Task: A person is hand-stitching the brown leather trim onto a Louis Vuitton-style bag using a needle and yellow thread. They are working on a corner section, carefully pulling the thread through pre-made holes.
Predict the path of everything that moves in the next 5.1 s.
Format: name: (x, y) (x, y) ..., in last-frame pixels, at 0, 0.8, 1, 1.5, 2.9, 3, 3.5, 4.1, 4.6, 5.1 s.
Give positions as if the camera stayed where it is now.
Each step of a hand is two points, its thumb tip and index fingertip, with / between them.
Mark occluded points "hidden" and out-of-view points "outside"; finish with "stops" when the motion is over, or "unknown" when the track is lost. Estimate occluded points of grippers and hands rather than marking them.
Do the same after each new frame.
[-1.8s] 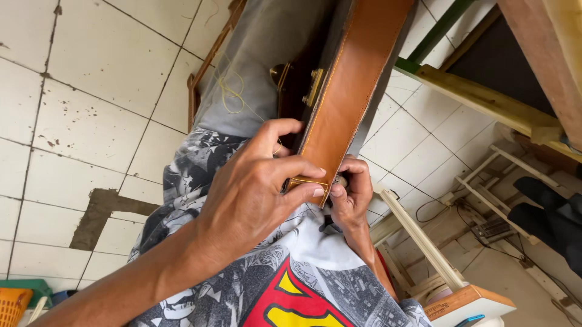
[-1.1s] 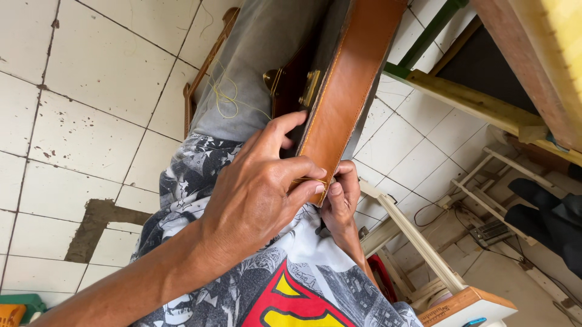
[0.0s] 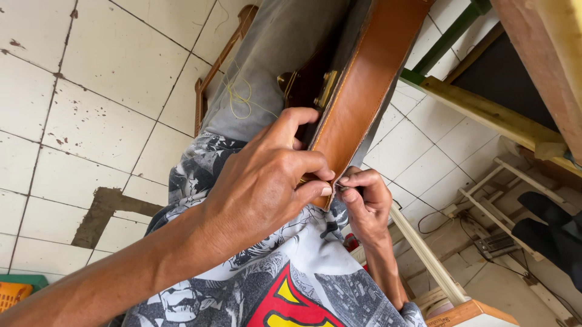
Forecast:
brown monogram bag with leather trim: (359, 91) (363, 89) (361, 91) (382, 107) (436, 139) (402, 119) (356, 107) stops
wooden-handled stitching awl: (351, 188) (364, 189) (359, 187) (372, 188) (379, 190) (371, 189) (314, 177) stops
yellow thread: (237, 94) (237, 94) (237, 94) (331, 185) (367, 189) (338, 178) (259, 155) (267, 156) (279, 165) (283, 171)
left hand: (328, 193)/(326, 182) (331, 192)/(327, 179) (329, 193)/(327, 178) (315, 207)/(325, 166) (386, 203)/(385, 195) (355, 187)/(354, 180) (261, 164)/(268, 157) (272, 175)/(276, 169) (274, 183)/(285, 179) (285, 183)/(291, 188)
right hand: (349, 198)/(348, 190) (350, 196)/(349, 188) (348, 191)/(346, 184) (374, 199)/(369, 190) (377, 198)/(371, 187) (362, 194)/(358, 184) (300, 183)/(301, 172) (302, 185)/(306, 171) (299, 184)/(305, 176) (297, 187)/(313, 172)

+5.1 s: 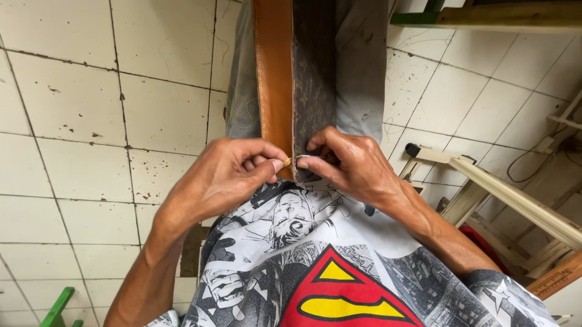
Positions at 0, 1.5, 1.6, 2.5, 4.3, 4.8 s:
wooden-handled stitching awl: (316, 159) (307, 154) (302, 151) (287, 156) hidden hidden
yellow thread: (291, 161) (270, 147) (270, 147) (266, 150) (272, 151) (267, 153)
left hand: (282, 170)/(293, 173) (224, 151)/(226, 144) (224, 151)/(226, 143) (227, 150)/(229, 142) (215, 141)/(214, 132) (247, 153)/(247, 136)
right hand: (302, 171)/(314, 152) (301, 158)/(300, 156) (298, 155)/(297, 153) (284, 157)/(285, 156) unknown

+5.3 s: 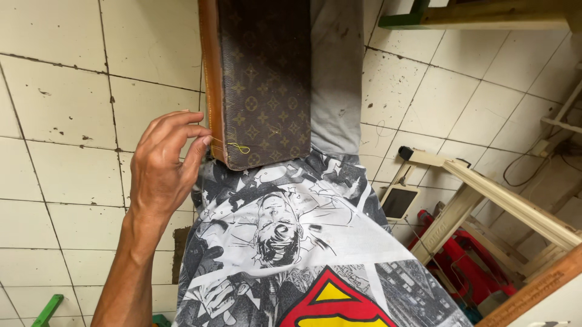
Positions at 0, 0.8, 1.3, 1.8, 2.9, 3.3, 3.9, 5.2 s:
brown monogram bag with leather trim: (258, 77) (258, 77) (258, 77) (258, 77) (266, 80) (265, 82) (266, 81) (297, 78)
wooden-handled stitching awl: hidden (288, 140) (287, 128) (281, 129) (407, 141) (265, 143) (261, 144) (358, 161)
yellow thread: (236, 146) (216, 134) (211, 139) (211, 136) (208, 130) (197, 118) stops
left hand: (210, 141)/(206, 137) (172, 137)/(186, 151) (211, 147)/(211, 146) (214, 135)/(214, 147) (226, 153)/(225, 122) (229, 154)/(229, 122) (230, 155)/(231, 123) (308, 176)/(301, 147)
right hand: (534, 197)/(545, 199) (281, 151)/(285, 150) (269, 132)/(260, 131) (261, 132)/(252, 133) (394, 146)/(398, 127) (265, 158)/(254, 139) (264, 158)/(250, 142) (335, 170)/(332, 160)

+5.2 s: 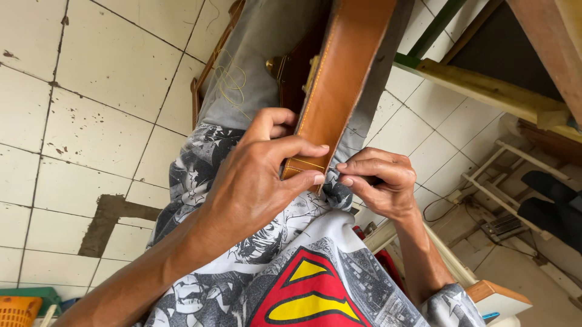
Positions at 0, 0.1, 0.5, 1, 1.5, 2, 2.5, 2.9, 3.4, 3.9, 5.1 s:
brown monogram bag with leather trim: (336, 82) (339, 82) (344, 80) (349, 82) (372, 85) (368, 87) (367, 85) (368, 80) (373, 79) (371, 75) (351, 80)
wooden-handled stitching awl: (367, 180) (370, 180) (369, 180) (368, 179) (374, 178) (359, 166) (359, 170) (355, 171) (354, 171) (361, 168) (353, 169)
left hand: (322, 184)/(324, 153) (325, 186)/(327, 155) (323, 177)/(326, 165) (332, 180)/(331, 168) (351, 180)/(352, 171) (346, 183)/(350, 172) (349, 182)/(348, 176) (349, 177)/(343, 172) (350, 174)/(347, 168) (350, 176)/(345, 170) (330, 176)/(331, 166)
right hand: (342, 183)/(341, 173) (344, 183)/(344, 175) (344, 182)/(346, 174) (347, 184)/(348, 177) (360, 186)/(359, 179) (355, 181)/(352, 164) (352, 177)/(354, 170) (352, 174)/(356, 169) (355, 172)/(358, 171) (353, 175)/(357, 169) (348, 177)/(343, 168)

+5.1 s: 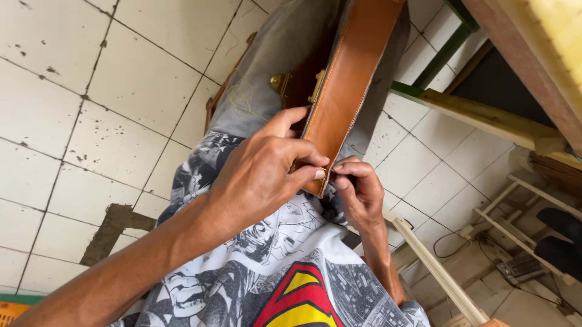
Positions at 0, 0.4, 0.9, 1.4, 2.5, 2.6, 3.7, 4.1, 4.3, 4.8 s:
brown monogram bag with leather trim: (344, 91) (316, 79) (319, 80) (323, 79) (361, 89) (367, 91) (356, 95) (365, 103) stops
wooden-handled stitching awl: (347, 177) (320, 172) (322, 172) (328, 170) (353, 177) (362, 178) (370, 176) (378, 182) (379, 183) (377, 177)
yellow thread: (238, 98) (238, 98) (238, 98) (238, 98) (325, 174) (320, 176) (335, 172) (354, 177) (358, 176) (366, 175)
left hand: (322, 177)/(323, 168) (285, 166)/(291, 155) (296, 168)/(297, 161) (301, 168)/(304, 158) (322, 180)/(320, 169) (311, 182)/(305, 178) (335, 180)/(337, 171) (342, 170)/(352, 178) (346, 169)/(350, 179) (360, 158)/(363, 173)
right hand: (342, 184)/(338, 176) (311, 175)/(308, 165) (314, 176)/(315, 170) (321, 175)/(318, 168) (347, 182)/(345, 175) (351, 183)/(349, 178) (354, 174)/(356, 177) (365, 178)/(366, 183) (368, 178)/(367, 185) (375, 174)/(370, 193)

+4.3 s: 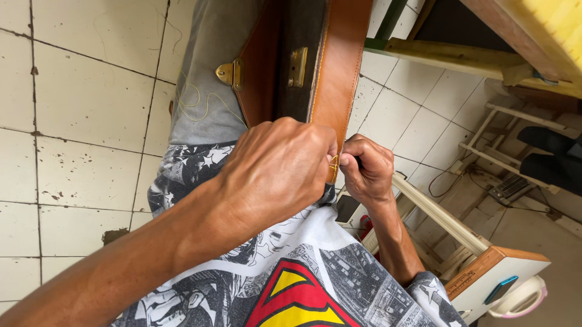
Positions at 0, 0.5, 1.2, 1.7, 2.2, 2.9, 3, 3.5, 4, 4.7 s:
brown monogram bag with leather trim: (322, 84) (323, 82) (335, 95) (350, 114) (299, 80) (299, 80) (299, 80) (299, 80) (277, 42) (257, 57)
wooden-handled stitching awl: (356, 162) (353, 155) (403, 192) (404, 222) (370, 189) (308, 145) (298, 150) (322, 158) (288, 118) (278, 138)
yellow thread: (334, 160) (340, 159) (374, 180) (375, 210) (334, 180) (268, 139) (265, 142) (269, 129) (253, 128) (244, 135)
left hand: (316, 161)/(323, 169) (328, 147)/(335, 160) (371, 149)/(353, 160) (371, 183)/(347, 197) (322, 159)/(309, 168) (241, 106)/(230, 101) (233, 104)/(224, 99) (215, 103)/(218, 100) (243, 149)/(238, 113) (211, 133)/(214, 128)
right hand: (343, 160)/(345, 166) (350, 154)/(350, 171) (421, 186)/(396, 189) (420, 218)/(396, 220) (384, 181)/(361, 186) (316, 139)/(298, 128) (305, 149)/(291, 140) (308, 161)/(312, 151) (265, 114)/(265, 124) (267, 141)/(288, 146)

